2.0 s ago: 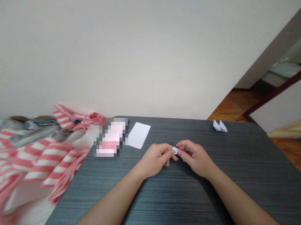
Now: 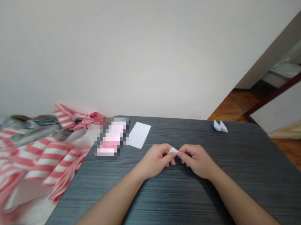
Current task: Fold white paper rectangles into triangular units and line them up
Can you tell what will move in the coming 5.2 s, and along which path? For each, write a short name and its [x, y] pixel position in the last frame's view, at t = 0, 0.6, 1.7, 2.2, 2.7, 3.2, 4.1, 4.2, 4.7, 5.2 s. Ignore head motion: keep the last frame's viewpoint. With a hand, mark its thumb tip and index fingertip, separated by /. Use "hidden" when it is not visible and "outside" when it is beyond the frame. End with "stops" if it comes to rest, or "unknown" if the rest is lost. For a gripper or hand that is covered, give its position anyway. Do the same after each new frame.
left hand: [176, 154]/[174, 163] [175, 151]/[173, 160] [173, 149]/[171, 159] [173, 149]/[171, 157] [174, 149]/[172, 156] [174, 151]/[173, 160] [174, 150]/[172, 158] [174, 150]/[173, 158] [175, 151]/[174, 162] [176, 152]/[174, 161]
right hand: [179, 153]/[182, 162] [180, 151]/[183, 159] [181, 150]/[184, 159] [181, 150]/[185, 158] [181, 150]/[184, 159] [177, 155]/[180, 163] [179, 155]/[182, 162] [180, 153]/[182, 161] [180, 151]/[180, 156] [179, 154]/[177, 155]

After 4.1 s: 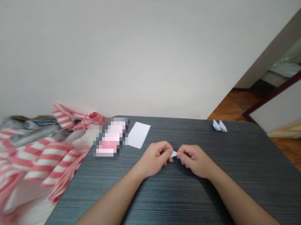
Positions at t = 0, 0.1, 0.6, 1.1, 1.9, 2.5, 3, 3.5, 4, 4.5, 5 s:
left hand: [173, 150]/[172, 157] [174, 149]/[172, 157] [174, 151]/[173, 161] [175, 151]/[174, 161] [175, 153]/[175, 161] [175, 152]/[174, 162] [176, 155]/[175, 162] [177, 156]/[175, 163] [175, 153]/[179, 153] [174, 150]/[172, 148] [172, 147]/[174, 145]
right hand: [178, 154]/[181, 162] [180, 153]/[182, 161] [180, 150]/[180, 156] [178, 154]/[176, 155] [177, 154]/[173, 152] [177, 154]/[173, 152] [176, 155]/[173, 154] [177, 155]/[172, 154] [179, 152]/[172, 150] [180, 150]/[174, 148] [181, 151]/[176, 145]

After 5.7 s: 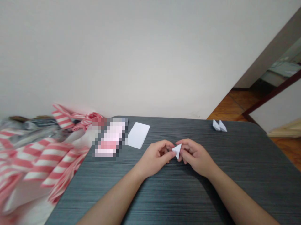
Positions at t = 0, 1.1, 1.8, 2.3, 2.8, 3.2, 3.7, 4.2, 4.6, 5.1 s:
left hand: [176, 153]/[176, 152] [175, 152]/[171, 149] [177, 154]/[173, 153] [175, 155]/[171, 152] [175, 153]/[173, 147] [175, 154]/[176, 152] [173, 152]/[177, 158] [174, 152]/[177, 158] [178, 157]/[179, 158] [175, 152]/[178, 146]
right hand: [180, 151]/[176, 147] [179, 153]/[176, 153] [176, 153]/[175, 152] [177, 152]/[175, 153] [177, 151]/[175, 151] [178, 151]/[176, 150] [177, 157]/[176, 152] [177, 155]/[175, 152] [176, 154]/[174, 150] [177, 151]/[174, 148]

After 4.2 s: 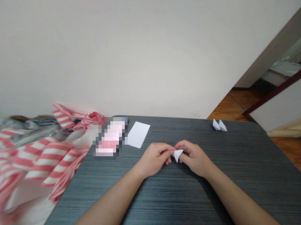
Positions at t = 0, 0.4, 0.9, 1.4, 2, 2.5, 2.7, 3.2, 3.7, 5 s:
small folded white paper: [177, 154] [178, 154] [175, 150] [174, 150] [173, 151] [174, 149] [174, 149] [174, 149] [173, 150] [173, 155]
left hand: [174, 152]/[177, 158] [178, 157]/[179, 157] [175, 152]/[178, 145] [176, 151]/[175, 144] [175, 154]/[175, 151] [175, 154]/[175, 157] [175, 154]/[174, 159] [175, 154]/[174, 160] [176, 154]/[173, 161] [174, 150]/[172, 158]
right hand: [177, 154]/[175, 152] [176, 154]/[174, 150] [177, 151]/[174, 147] [177, 153]/[173, 153] [176, 152]/[177, 158] [178, 151]/[179, 157] [177, 151]/[178, 157] [178, 152]/[179, 158] [178, 152]/[179, 160] [176, 156]/[178, 162]

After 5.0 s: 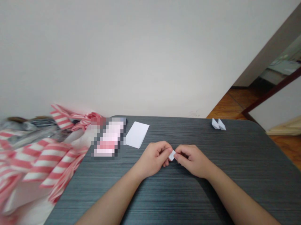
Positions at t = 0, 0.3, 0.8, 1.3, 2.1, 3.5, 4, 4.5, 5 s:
small folded white paper: [172, 155] [173, 154] [173, 156] [174, 157] [173, 150] [175, 146] [175, 148] [175, 148] [173, 151]
left hand: [173, 150]/[171, 158] [174, 150]/[174, 155] [173, 151]/[172, 160] [173, 152]/[172, 161] [168, 144]/[170, 147] [170, 145]/[172, 147] [171, 146]/[171, 150] [173, 148]/[174, 151] [174, 151]/[174, 158]
right hand: [175, 155]/[177, 161] [176, 154]/[179, 162] [175, 154]/[177, 160] [176, 153]/[178, 160] [179, 149]/[179, 151] [182, 146]/[181, 148] [177, 150]/[178, 151] [177, 150]/[177, 154] [176, 153]/[176, 158]

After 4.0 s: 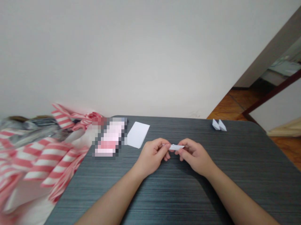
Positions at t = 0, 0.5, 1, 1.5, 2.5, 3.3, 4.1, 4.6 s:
left hand: [171, 146]/[172, 150] [173, 148]/[174, 151] [174, 151]/[174, 158] [175, 153]/[175, 157] [175, 152]/[174, 159] [175, 151]/[174, 158] [173, 147]/[172, 154] [170, 144]/[169, 153]
right hand: [178, 150]/[178, 151] [177, 150]/[178, 154] [176, 153]/[176, 158] [177, 153]/[177, 160] [177, 151]/[178, 157] [176, 153]/[178, 159] [179, 149]/[180, 156] [180, 147]/[181, 154]

